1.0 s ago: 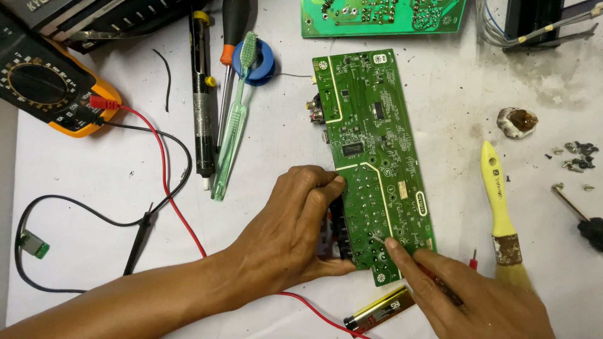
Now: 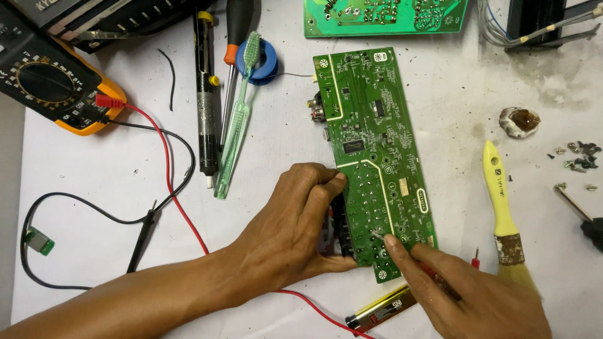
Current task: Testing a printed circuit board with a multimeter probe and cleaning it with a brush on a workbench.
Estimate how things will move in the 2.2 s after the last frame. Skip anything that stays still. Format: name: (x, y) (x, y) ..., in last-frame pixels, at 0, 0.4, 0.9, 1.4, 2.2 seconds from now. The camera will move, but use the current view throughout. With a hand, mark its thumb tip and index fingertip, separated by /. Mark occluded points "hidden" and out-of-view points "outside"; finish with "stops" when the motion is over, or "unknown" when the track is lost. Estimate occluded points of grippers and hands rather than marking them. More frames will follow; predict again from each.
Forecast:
right hand: (441, 273)/(396, 238) (416, 284)/(393, 232) (432, 257)/(399, 239) (392, 299)/(392, 232) (431, 276)/(396, 236)

